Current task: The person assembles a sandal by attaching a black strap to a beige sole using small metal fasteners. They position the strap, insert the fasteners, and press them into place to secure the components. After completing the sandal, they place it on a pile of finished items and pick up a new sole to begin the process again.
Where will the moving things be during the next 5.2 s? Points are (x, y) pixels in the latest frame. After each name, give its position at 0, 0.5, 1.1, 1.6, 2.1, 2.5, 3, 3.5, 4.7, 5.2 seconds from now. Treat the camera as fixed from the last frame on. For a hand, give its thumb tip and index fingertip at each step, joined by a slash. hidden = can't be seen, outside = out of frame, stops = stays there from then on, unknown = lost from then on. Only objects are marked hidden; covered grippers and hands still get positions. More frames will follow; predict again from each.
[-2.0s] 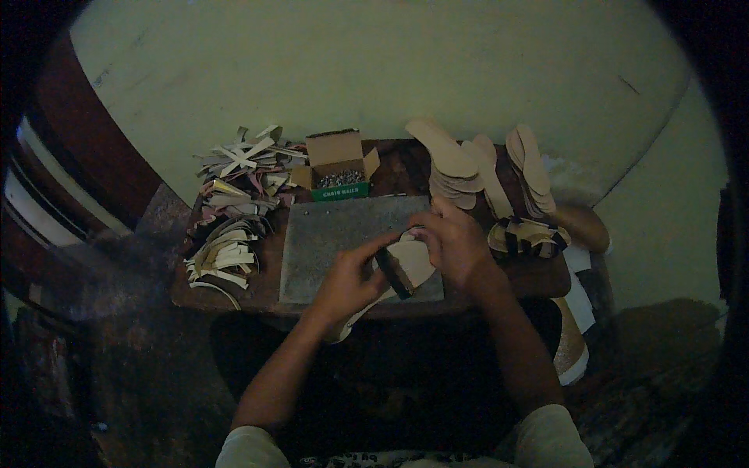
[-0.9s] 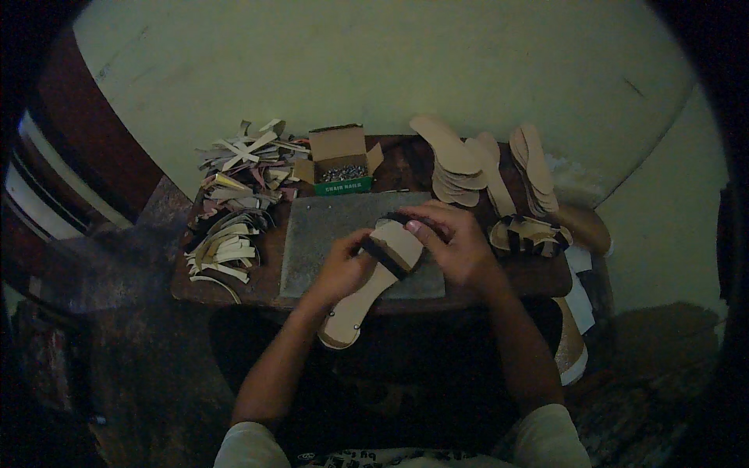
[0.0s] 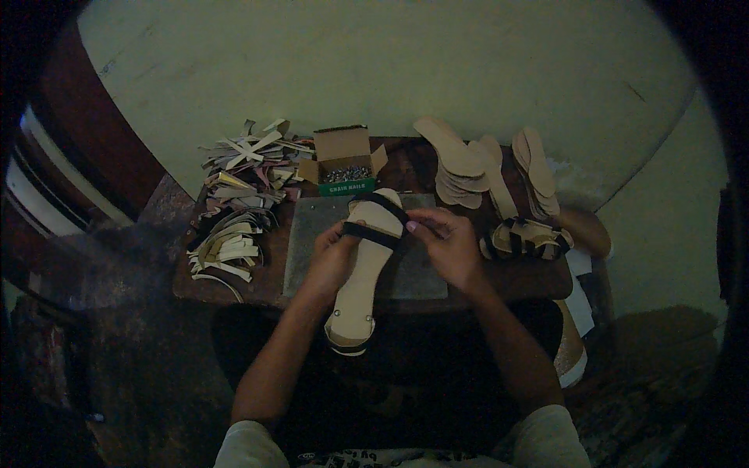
beige sandal sole with black straps: (364, 270) (371, 270) (374, 269) (369, 269) (370, 270) (371, 271) (375, 274) (373, 270) (376, 293) (377, 289)
black toe strap: (383, 204) (382, 211) (386, 205) (384, 205) (390, 202) (389, 202) (382, 203) (379, 211) (409, 249) (406, 242)
left hand: (360, 228)/(368, 224) (366, 227)/(371, 225) (369, 225)/(370, 223) (360, 220)/(367, 218) (369, 228)/(366, 224) (363, 225)/(363, 226) (360, 224)/(367, 229) (364, 226)/(367, 223) (389, 261)/(395, 245) (387, 245)/(393, 247)
right hand: (411, 226)/(409, 216) (407, 228)/(404, 216) (408, 229)/(409, 212) (419, 219)/(413, 209) (420, 220)/(415, 205) (423, 218)/(419, 200) (409, 224)/(404, 205) (404, 226)/(398, 212) (413, 241)/(402, 225) (416, 236)/(401, 217)

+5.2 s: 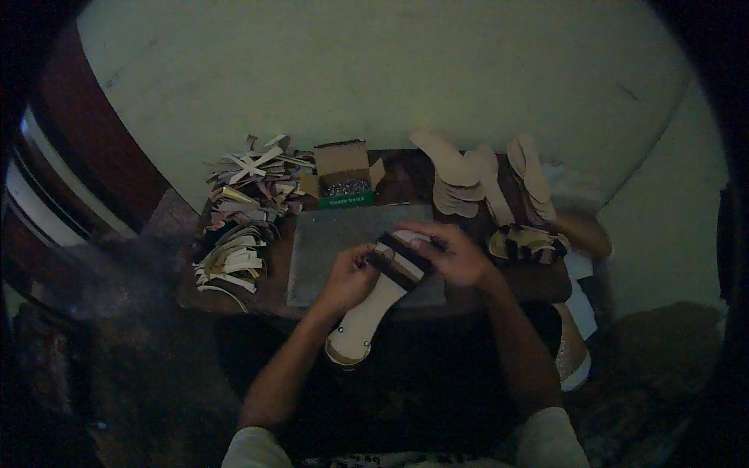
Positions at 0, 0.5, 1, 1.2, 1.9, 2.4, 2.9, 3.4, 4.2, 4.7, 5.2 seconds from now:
beige sandal sole with black straps: (378, 297) (375, 282) (381, 298) (379, 312) (383, 312) (372, 297) (367, 283) (375, 282) (375, 305) (374, 315) (371, 316)
black toe strap: (405, 252) (380, 225) (411, 255) (418, 273) (422, 273) (401, 251) (376, 228) (381, 227) (407, 255) (416, 276) (414, 274)
left hand: (387, 255)/(392, 256) (367, 238)/(374, 241) (394, 259)/(394, 259) (400, 277)/(400, 270) (400, 280)/(396, 264) (388, 255)/(388, 256) (364, 236)/(369, 244) (373, 238)/(367, 244) (388, 264)/(388, 258) (386, 279)/(391, 274) (391, 277)/(394, 275)
right hand: (414, 245)/(400, 227) (404, 242)/(402, 230) (425, 232)/(413, 220) (416, 259)/(400, 253) (418, 257)/(405, 255) (417, 245)/(401, 230) (406, 246)/(400, 230) (405, 243)/(402, 223) (409, 244)/(398, 230) (413, 260)/(399, 254) (407, 258)/(395, 255)

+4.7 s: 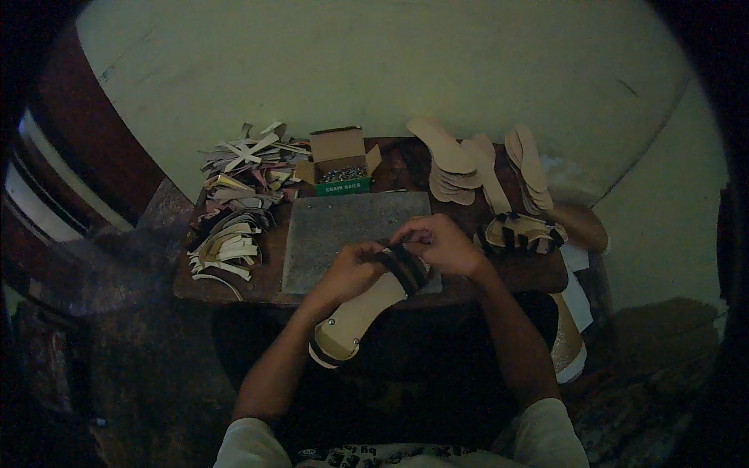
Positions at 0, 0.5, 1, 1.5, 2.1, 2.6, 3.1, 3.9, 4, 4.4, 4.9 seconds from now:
beige sandal sole with black straps: (370, 303) (367, 304) (371, 301) (375, 308) (376, 312) (375, 308) (362, 277) (374, 289) stops
black toe strap: (412, 263) (411, 261) (415, 258) (420, 265) (425, 279) (421, 278) (383, 222) (395, 234) (395, 235) (397, 239) (401, 232)
left hand: (382, 267)/(387, 261) (387, 264)/(390, 263) (397, 262)/(399, 262) (393, 271)/(395, 262) (399, 273)/(402, 267) (397, 268)/(402, 266) (372, 229)/(371, 234) (387, 248)/(388, 241) (386, 248)/(387, 241) (384, 242)/(384, 243) (385, 248)/(385, 244)
right hand: (409, 247)/(396, 241) (403, 245)/(391, 242) (405, 239)/(394, 239) (410, 247)/(402, 246) (402, 254)/(404, 260) (400, 252)/(405, 261) (411, 228)/(403, 206) (395, 247)/(388, 220) (396, 249)/(388, 223) (400, 235)/(392, 219) (398, 238)/(399, 218)

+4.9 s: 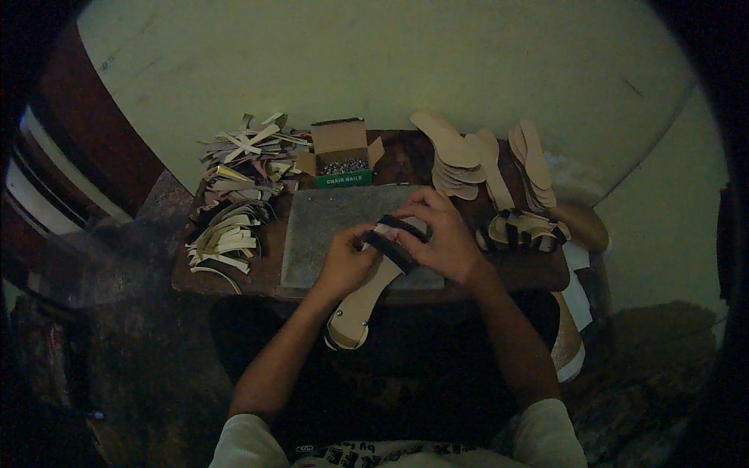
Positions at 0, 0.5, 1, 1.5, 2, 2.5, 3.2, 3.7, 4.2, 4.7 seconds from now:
beige sandal sole with black straps: (374, 282) (375, 284) (372, 286) (371, 288) (371, 286) (364, 270) (366, 272) (363, 269) stops
black toe strap: (404, 226) (412, 220) (413, 217) (410, 220) (410, 221) (387, 211) (386, 204) (377, 203) stops
left hand: (386, 242)/(387, 238) (394, 242)/(393, 232) (391, 246)/(393, 229) (390, 247)/(394, 235) (389, 250)/(393, 243) (368, 222)/(373, 224) (371, 218)/(376, 224) (364, 214)/(371, 222) (358, 210)/(366, 215) (358, 212)/(367, 215)
right hand: (400, 231)/(402, 211) (403, 223)/(406, 212) (403, 222)/(406, 207) (404, 227)/(405, 212) (402, 228)/(404, 213) (407, 228)/(406, 213) (410, 216)/(409, 205) (402, 217)/(404, 203) stops

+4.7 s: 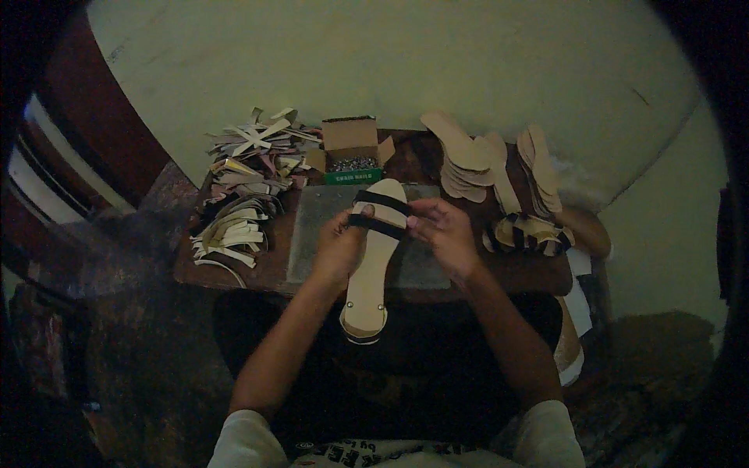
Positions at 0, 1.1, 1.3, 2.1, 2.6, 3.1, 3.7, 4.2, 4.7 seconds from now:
beige sandal sole with black straps: (373, 261) (305, 226) (303, 226) (314, 228) (362, 258) (376, 283) (367, 293) stops
black toe strap: (384, 201) (291, 172) (288, 171) (300, 171) (368, 202) (404, 235) (409, 247) stops
small metal nail: hidden hidden hidden (378, 149) (408, 235) (422, 216) hidden hidden hidden
left hand: (369, 209)/(377, 212) (281, 184)/(288, 181) (277, 182)/(286, 181) (290, 181)/(299, 183) (356, 208)/(361, 214) (391, 236)/(393, 241) (390, 248)/(395, 255) stops
right hand: (409, 220)/(409, 206) (377, 166)/(370, 158) (368, 168)/(363, 162) (381, 154)/(382, 151) (414, 238)/(415, 236) (425, 221)/(426, 216) (418, 247)/(414, 238) stops

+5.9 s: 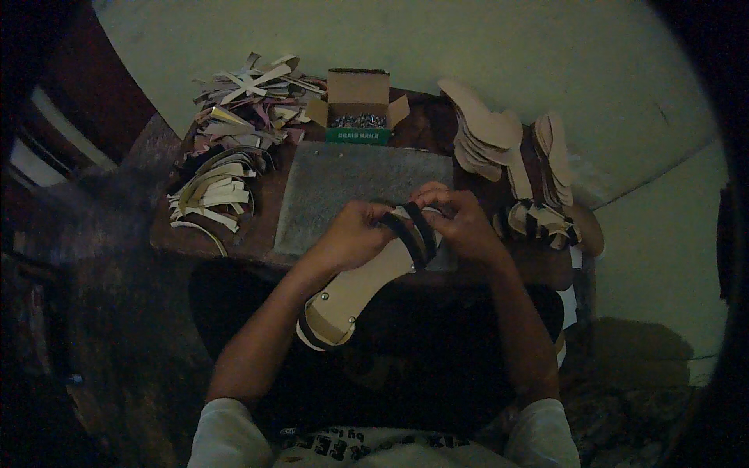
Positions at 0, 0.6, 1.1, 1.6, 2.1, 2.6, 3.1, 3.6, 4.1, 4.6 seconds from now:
beige sandal sole with black straps: (366, 278) (369, 278) (368, 279) (371, 278) (373, 278) (373, 278) (374, 277) (374, 276) (377, 267) (379, 268)

